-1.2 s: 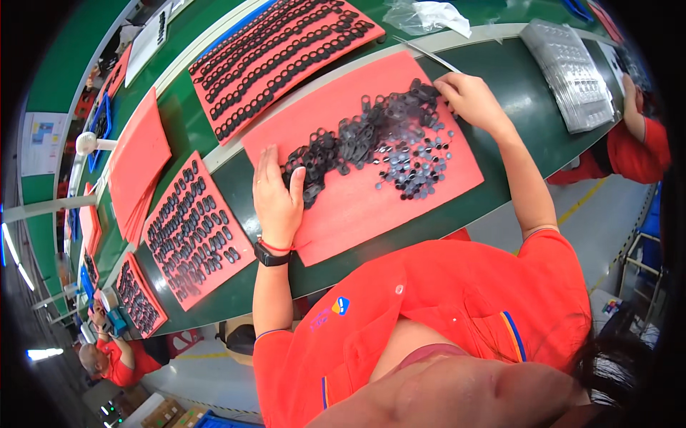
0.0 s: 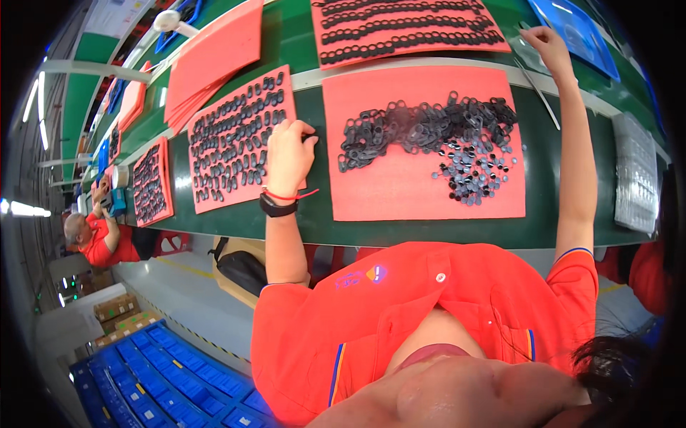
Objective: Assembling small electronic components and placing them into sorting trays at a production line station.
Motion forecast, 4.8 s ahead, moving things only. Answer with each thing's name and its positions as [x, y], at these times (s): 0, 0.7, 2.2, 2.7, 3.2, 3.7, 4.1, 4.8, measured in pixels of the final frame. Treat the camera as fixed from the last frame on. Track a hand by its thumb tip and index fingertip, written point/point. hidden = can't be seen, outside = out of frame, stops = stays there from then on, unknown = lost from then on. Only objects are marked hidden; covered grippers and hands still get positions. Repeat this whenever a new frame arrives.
left hand: [313, 138]/[308, 133] [413, 119]/[413, 109] [418, 147]/[420, 136] [420, 144]/[423, 134] [423, 149]/[428, 139] [422, 149]/[427, 141] unknown
right hand: [522, 35]/[526, 37] [443, 155]/[447, 149] [445, 145]/[438, 132] [447, 146]/[446, 142] [445, 148]/[449, 149] [443, 150]/[447, 153] stops

